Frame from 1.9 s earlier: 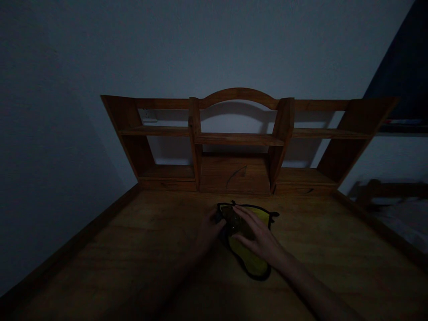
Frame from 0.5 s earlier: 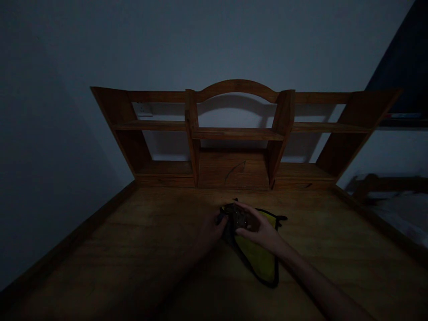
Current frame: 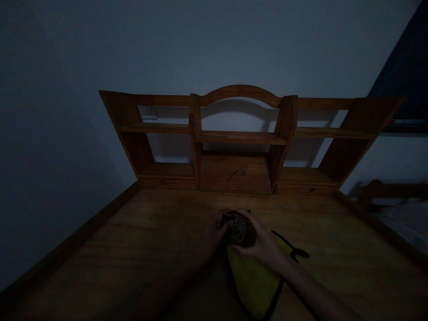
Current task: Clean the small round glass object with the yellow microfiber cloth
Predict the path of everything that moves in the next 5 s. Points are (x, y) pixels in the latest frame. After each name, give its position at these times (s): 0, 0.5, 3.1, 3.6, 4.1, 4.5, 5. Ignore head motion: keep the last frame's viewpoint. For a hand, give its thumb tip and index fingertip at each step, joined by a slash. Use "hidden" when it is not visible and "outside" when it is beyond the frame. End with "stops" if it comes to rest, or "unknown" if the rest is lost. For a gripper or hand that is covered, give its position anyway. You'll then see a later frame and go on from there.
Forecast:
yellow microfiber cloth with black trim: (257, 264) (257, 262) (262, 265) (261, 260) (258, 258) (256, 257) (253, 254)
right hand: (236, 247)/(238, 212) (239, 232)/(239, 214) (238, 245)/(237, 215) (237, 247)/(237, 212) (238, 245)/(241, 213) (237, 251)/(238, 214) (236, 248)/(236, 213)

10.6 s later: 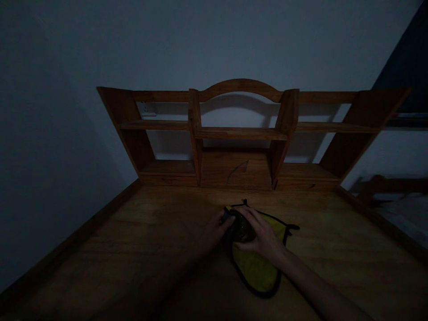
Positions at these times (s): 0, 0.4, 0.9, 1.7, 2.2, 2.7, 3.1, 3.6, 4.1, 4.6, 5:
yellow microfiber cloth with black trim: (257, 248) (259, 252) (257, 255) (256, 256) (256, 254) (255, 254) (255, 257) (262, 259) (262, 259) (256, 259) (256, 258)
left hand: (235, 217)/(236, 215) (233, 215)/(238, 210) (233, 218)/(237, 209) (234, 217)/(235, 210) (232, 220)/(233, 212) (233, 220)/(234, 216) (236, 220)/(236, 216) (238, 230)/(241, 218) (239, 225)/(239, 222) (237, 220)/(237, 225) (235, 218)/(235, 223)
right hand: (238, 241)/(238, 209) (241, 240)/(244, 206) (239, 246)/(243, 211) (241, 241)/(244, 208) (240, 242)/(241, 207) (239, 245)/(239, 212) (240, 245)/(241, 211) (239, 246)/(242, 212) (239, 247)/(240, 215) stops

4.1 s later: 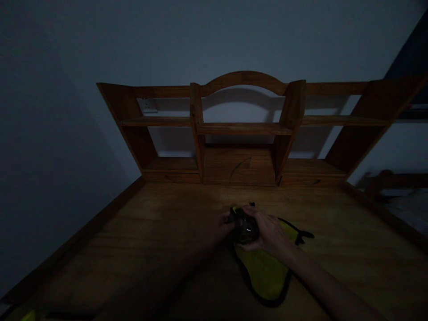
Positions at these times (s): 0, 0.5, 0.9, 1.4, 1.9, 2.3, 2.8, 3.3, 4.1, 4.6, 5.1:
yellow microfiber cloth with black trim: (265, 255) (260, 254) (260, 254) (260, 254) (258, 251) (257, 251) (253, 247) (263, 249) (260, 253) (262, 253) (264, 254)
left hand: (242, 222)/(242, 218) (240, 217)/(241, 221) (239, 215)/(239, 219) (238, 215)/(240, 217) (238, 220)/(239, 214) (239, 218)/(239, 220) (236, 215)/(236, 218) (238, 222)/(240, 219) (238, 215)/(240, 219) unknown
right hand: (243, 243)/(244, 211) (243, 246)/(244, 212) (243, 246)/(243, 210) (243, 245)/(242, 209) (240, 247)/(239, 208) (240, 246)/(240, 211) (241, 243)/(241, 206) (243, 240)/(244, 204) (242, 241)/(242, 207) (243, 233)/(244, 206) (243, 236)/(242, 204)

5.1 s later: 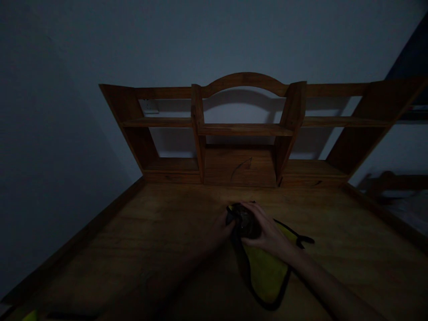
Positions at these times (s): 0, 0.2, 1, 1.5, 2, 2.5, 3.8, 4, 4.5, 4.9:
left hand: (238, 220)/(238, 209) (238, 222)/(241, 211) (242, 224)/(243, 215) (242, 230)/(244, 216) unknown
right hand: (244, 237)/(243, 205) (245, 238)/(245, 207) (245, 241)/(246, 210) (244, 245)/(244, 213) stops

